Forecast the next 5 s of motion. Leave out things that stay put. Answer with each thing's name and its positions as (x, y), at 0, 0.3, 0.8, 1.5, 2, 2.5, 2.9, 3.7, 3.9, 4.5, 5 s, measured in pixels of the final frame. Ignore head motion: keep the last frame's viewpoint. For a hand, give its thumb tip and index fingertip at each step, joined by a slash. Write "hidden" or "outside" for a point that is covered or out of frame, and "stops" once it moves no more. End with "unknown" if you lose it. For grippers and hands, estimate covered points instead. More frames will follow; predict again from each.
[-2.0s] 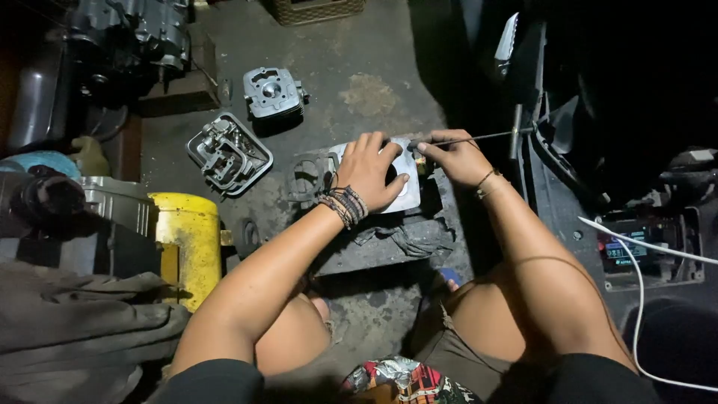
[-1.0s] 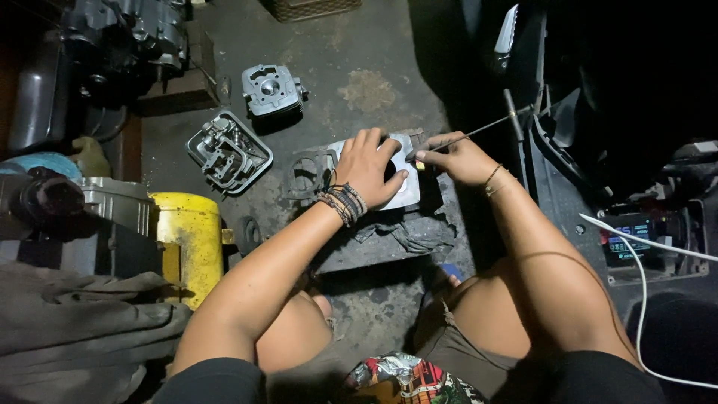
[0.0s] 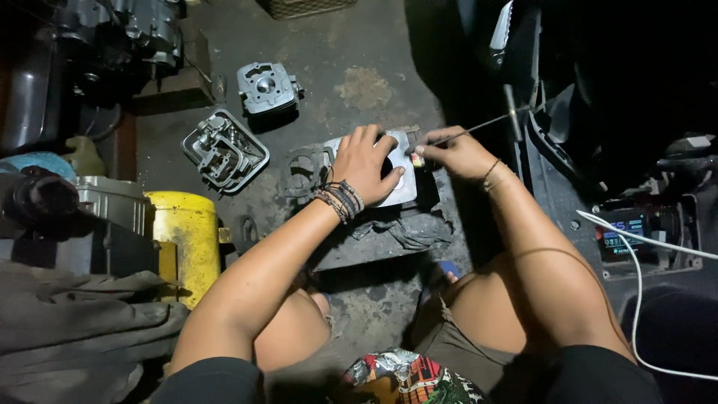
right hand: (419, 152)/(419, 157) (417, 153)/(418, 159) (417, 149)/(421, 156) (416, 151)/(418, 157) (413, 150)/(416, 157) (412, 148)/(411, 150) (410, 138)/(413, 146) (413, 135)/(413, 140) (411, 141)/(412, 143) (416, 129)/(415, 135) (410, 133)/(410, 137)

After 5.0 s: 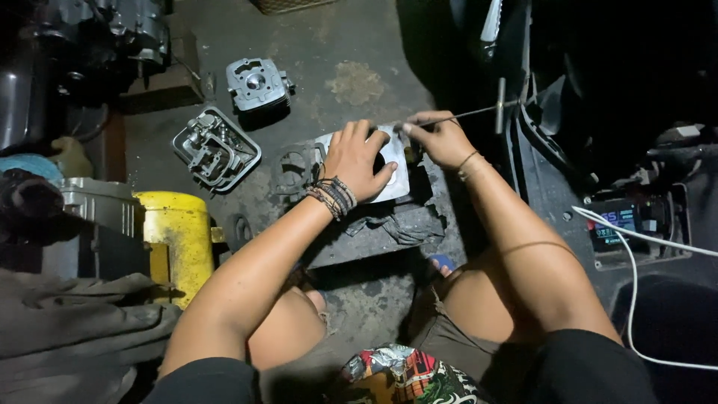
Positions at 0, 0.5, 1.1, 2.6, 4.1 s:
metal T-handle wrench: (462, 114) (460, 111) (462, 113) (454, 98) (454, 99)
right hand: (403, 130)/(403, 134) (404, 136)/(403, 138) (408, 128)/(411, 138) (402, 135)/(404, 140) (398, 140)/(406, 150)

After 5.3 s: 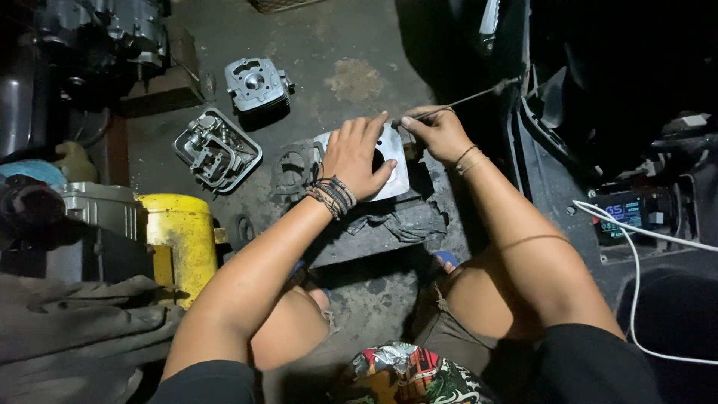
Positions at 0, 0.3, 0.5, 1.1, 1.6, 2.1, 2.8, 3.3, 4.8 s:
right hand: (403, 120)/(400, 122) (403, 123)/(401, 125) (400, 126)/(399, 127) (403, 123)/(401, 124) (402, 128)/(399, 128) (396, 135)/(396, 138) (404, 124)/(404, 126) (403, 125)/(401, 126) (407, 128)/(407, 132)

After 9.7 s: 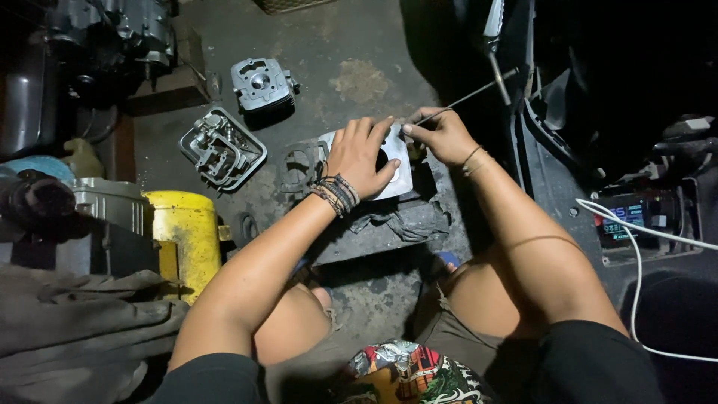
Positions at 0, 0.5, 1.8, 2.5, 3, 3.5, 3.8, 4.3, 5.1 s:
metal T-handle wrench: (461, 100) (461, 98) (448, 88) (454, 96) (459, 100) (462, 99) (462, 99) (446, 91) (447, 90)

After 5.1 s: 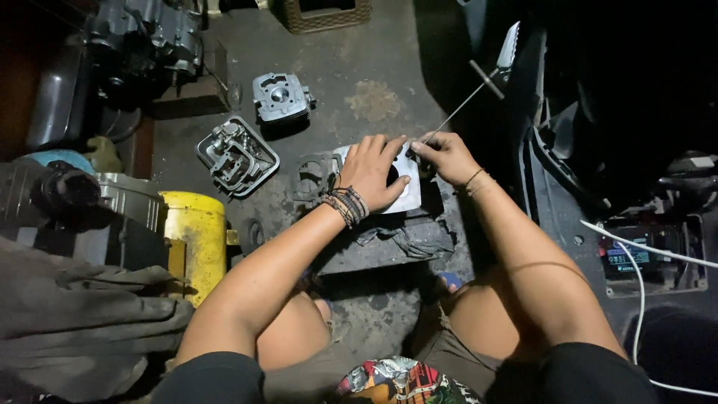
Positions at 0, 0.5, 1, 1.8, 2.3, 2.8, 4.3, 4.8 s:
metal T-handle wrench: (459, 108) (490, 116) (482, 174) (446, 201) (445, 200) (453, 201) (436, 194) (444, 201)
right hand: (415, 145)/(415, 151) (453, 120)/(446, 122) (441, 141)/(434, 131) (419, 172)/(425, 130) (419, 171)/(427, 177) (426, 176)/(428, 182) (412, 166)/(420, 175) (417, 179)/(426, 185)

